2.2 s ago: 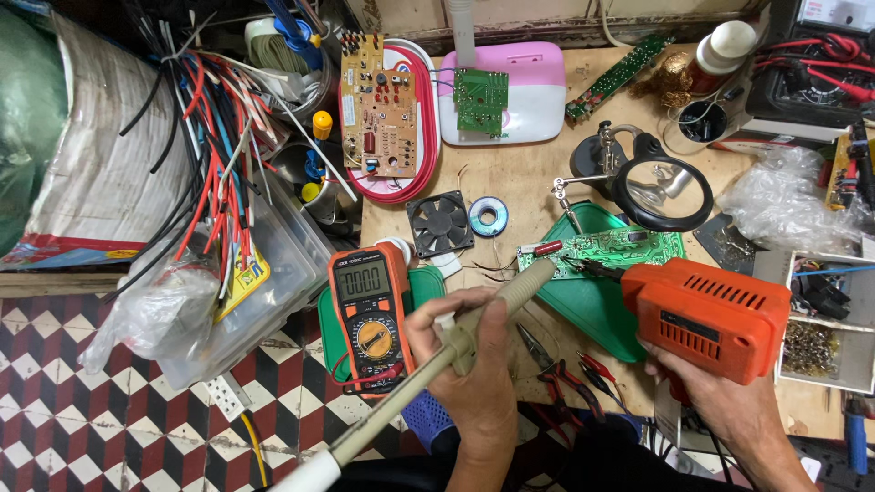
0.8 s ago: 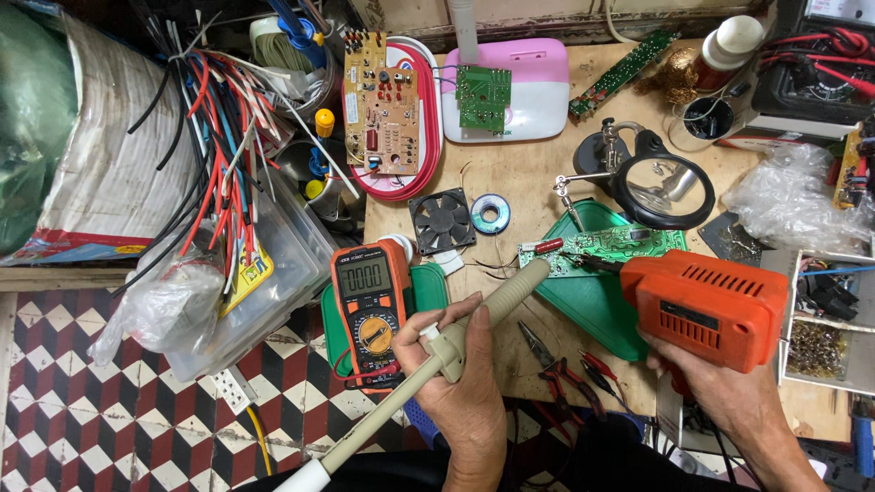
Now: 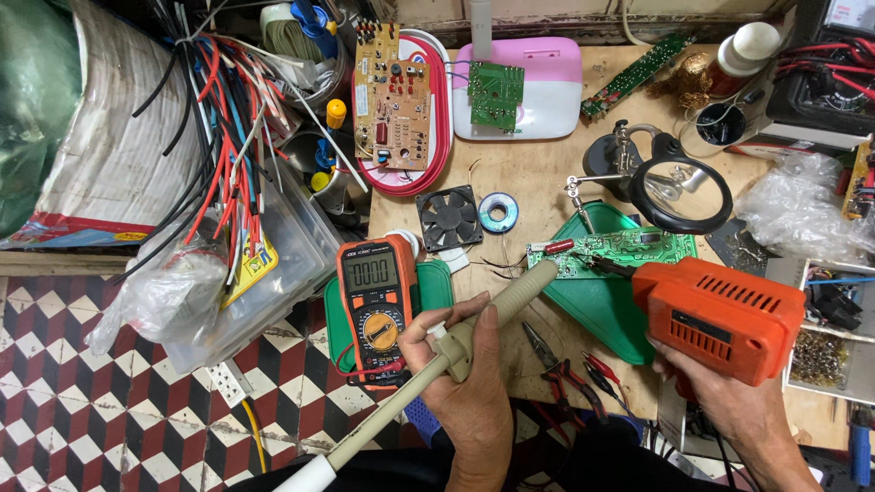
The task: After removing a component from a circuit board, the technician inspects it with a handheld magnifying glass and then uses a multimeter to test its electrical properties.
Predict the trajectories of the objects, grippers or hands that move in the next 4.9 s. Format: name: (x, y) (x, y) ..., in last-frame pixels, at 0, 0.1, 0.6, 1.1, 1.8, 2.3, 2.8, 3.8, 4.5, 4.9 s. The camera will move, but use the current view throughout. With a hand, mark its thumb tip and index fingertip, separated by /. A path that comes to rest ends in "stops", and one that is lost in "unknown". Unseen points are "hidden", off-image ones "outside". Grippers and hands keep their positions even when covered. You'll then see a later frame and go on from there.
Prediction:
orange soldering gun: (715, 317) (715, 317) (717, 318) (716, 320) (716, 319) (719, 319) (717, 317) (717, 314) (765, 334) (772, 367)
beige desoldering pump: (437, 366) (439, 367) (441, 367) (441, 368) (441, 368) (442, 368) (443, 364) (428, 343) (403, 357) (407, 366)
left hand: (485, 317)/(446, 316) (487, 316)/(446, 317) (489, 317)/(450, 317) (489, 318)/(449, 317) (490, 318)/(450, 317) (491, 319)/(451, 317) (492, 313)/(453, 312) (486, 290)/(450, 292) (457, 299)/(420, 309) (470, 319)/(430, 308)
right hand: (655, 333)/(661, 338) (653, 335)/(662, 333) (655, 336)/(664, 319) (653, 341)/(665, 324) (654, 339)/(665, 328) (655, 339)/(664, 315) (656, 338)/(665, 316) (661, 337)/(666, 337) (683, 351)/(699, 319) (700, 383)/(732, 317)

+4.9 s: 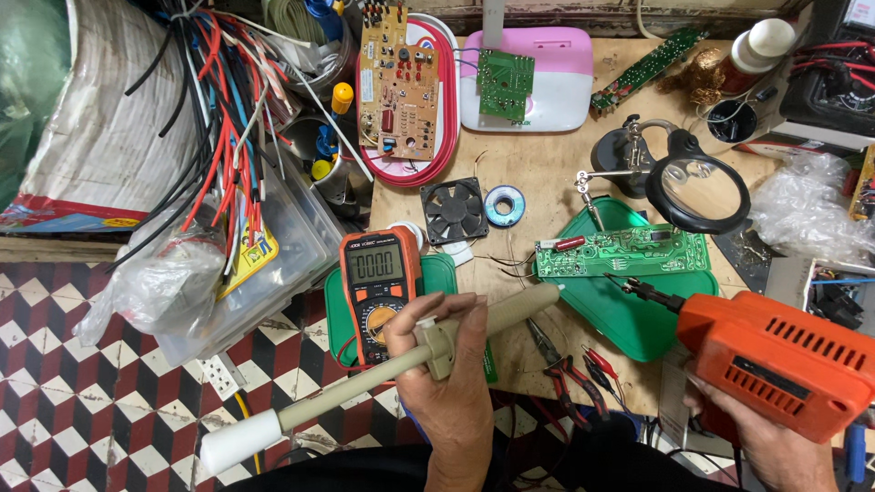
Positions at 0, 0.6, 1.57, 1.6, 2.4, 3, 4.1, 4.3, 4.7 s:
orange soldering gun: (772, 362) outside outside outside outside hidden outside outside outside
beige desoldering pump: (413, 357) outside outside outside outside outside outside outside outside
left hand: (477, 310)/(437, 298) outside outside outside outside outside outside outside outside
right hand: (701, 377)/(734, 312) outside outside outside outside outside outside outside outside

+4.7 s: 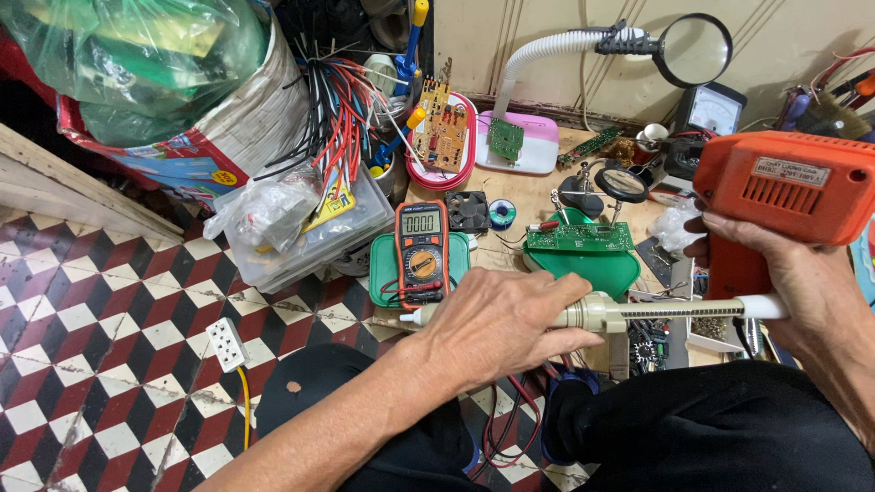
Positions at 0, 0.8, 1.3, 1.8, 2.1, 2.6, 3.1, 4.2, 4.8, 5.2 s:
orange soldering gun: (782, 191) (768, 186) (732, 180) (739, 250) (667, 270) (656, 277) (652, 276) (648, 277) stops
beige desoldering pump: (588, 313) (586, 307) (583, 301) (468, 192) (463, 164) (462, 175) (456, 184) (466, 191) stops
left hand: (594, 338)/(571, 299) (530, 308)/(548, 298) (576, 290)/(583, 294) (499, 226)/(471, 219) (496, 170)/(488, 170) (482, 159)/(488, 167) (472, 169)/(482, 172) (488, 170)/(492, 181) stops
right hand: (705, 222)/(713, 197) (679, 223)/(680, 200) (652, 222)/(652, 208) (678, 270)/(699, 234) (629, 293)/(643, 255) (622, 296)/(632, 264) (619, 298)/(627, 268) (615, 297)/(622, 269) (611, 289)/(618, 263) (610, 293)/(615, 266)

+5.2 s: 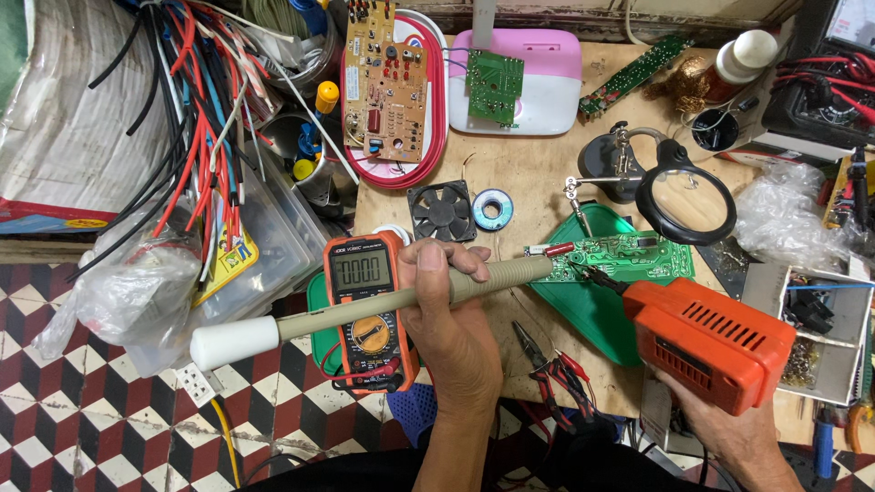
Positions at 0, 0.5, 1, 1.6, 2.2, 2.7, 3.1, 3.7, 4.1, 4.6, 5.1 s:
orange soldering gun: (708, 339) (706, 338) (708, 337) (717, 325) (716, 327) (715, 328) (705, 336) (718, 323) stops
beige desoldering pump: (392, 299) (394, 299) (393, 300) (395, 299) (393, 298) (393, 297) (393, 298) (385, 301) (388, 298) (397, 311) (410, 332)
left hand: (430, 253)/(448, 263) (431, 253)/(449, 263) (429, 255)/(445, 259) (429, 255)/(447, 264) (426, 254)/(442, 259) (426, 254)/(443, 260) (428, 254)/(442, 257) (417, 255)/(431, 264) (420, 252)/(438, 262) (435, 262)/(453, 276) (446, 279)/(465, 289)
right hand: (651, 360)/(662, 317) (648, 357)/(659, 312) (652, 359)/(664, 316) (650, 348)/(654, 332) (649, 352)/(661, 323) (653, 353)/(671, 321) (653, 359)/(658, 314) (653, 346)/(670, 296) (653, 344)/(657, 359) (653, 347)/(661, 319) (650, 345)/(662, 366)

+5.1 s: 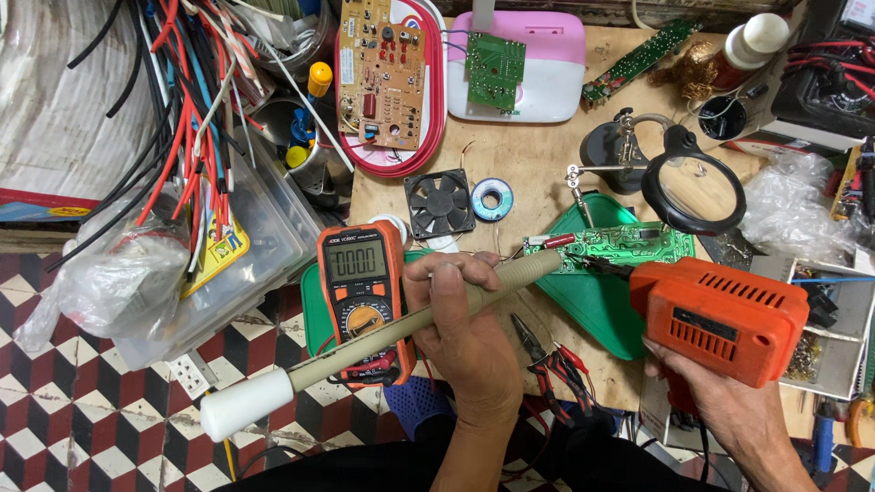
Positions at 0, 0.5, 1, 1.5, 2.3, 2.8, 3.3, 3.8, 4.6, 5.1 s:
orange soldering gun: (716, 317) (718, 316) (716, 316) (716, 315) (717, 317) (717, 318) (717, 317) (716, 314) outside outside
beige desoldering pump: (407, 325) (412, 329) (423, 351) (411, 338) (413, 350) (412, 347) (413, 348) (421, 347) (429, 406) (507, 413)
left hand: (444, 272)/(464, 282) (445, 279)/(455, 281) (471, 284)/(478, 291) (462, 269)/(470, 279) (456, 284)/(469, 290) (460, 281)/(475, 288) (473, 272)/(478, 288) (485, 264)/(493, 288) (481, 388)/(469, 373) (533, 424)/(492, 377)
right hand: (651, 339)/(663, 360) (650, 335)/(656, 360) (650, 337)/(656, 317) (649, 335)/(658, 323) (650, 334)/(657, 359) (651, 335)/(656, 357) (652, 334)/(660, 363) (651, 335)/(657, 354) outside (867, 434)/(831, 412)

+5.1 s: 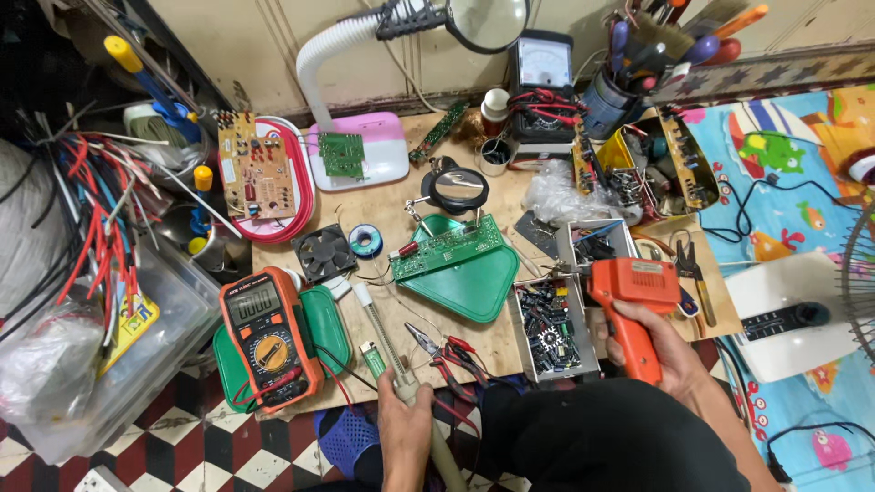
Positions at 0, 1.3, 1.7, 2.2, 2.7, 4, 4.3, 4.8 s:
orange soldering gun: (633, 298) (606, 258) stops
beige desoldering pump: (407, 390) (381, 333) (376, 321) stops
long green and tan circuit board: (447, 249) (447, 249) (447, 249) (447, 249) (447, 249) (452, 324) (465, 353) (483, 351)
left hand: (425, 386)/(393, 368) (397, 345)/(371, 320) (433, 330)/(433, 312) (443, 260)/(449, 265) (436, 257)/(446, 260) (427, 335)/(443, 330) (410, 348)/(415, 328) (413, 351)/(420, 331)
right hand: (618, 304)/(605, 303) (587, 396)/(595, 345) (493, 228)/(498, 223) (459, 241)/(476, 234) (486, 198)/(492, 207) (456, 367)/(458, 299) (467, 364)/(465, 321) (506, 342)/(458, 341)

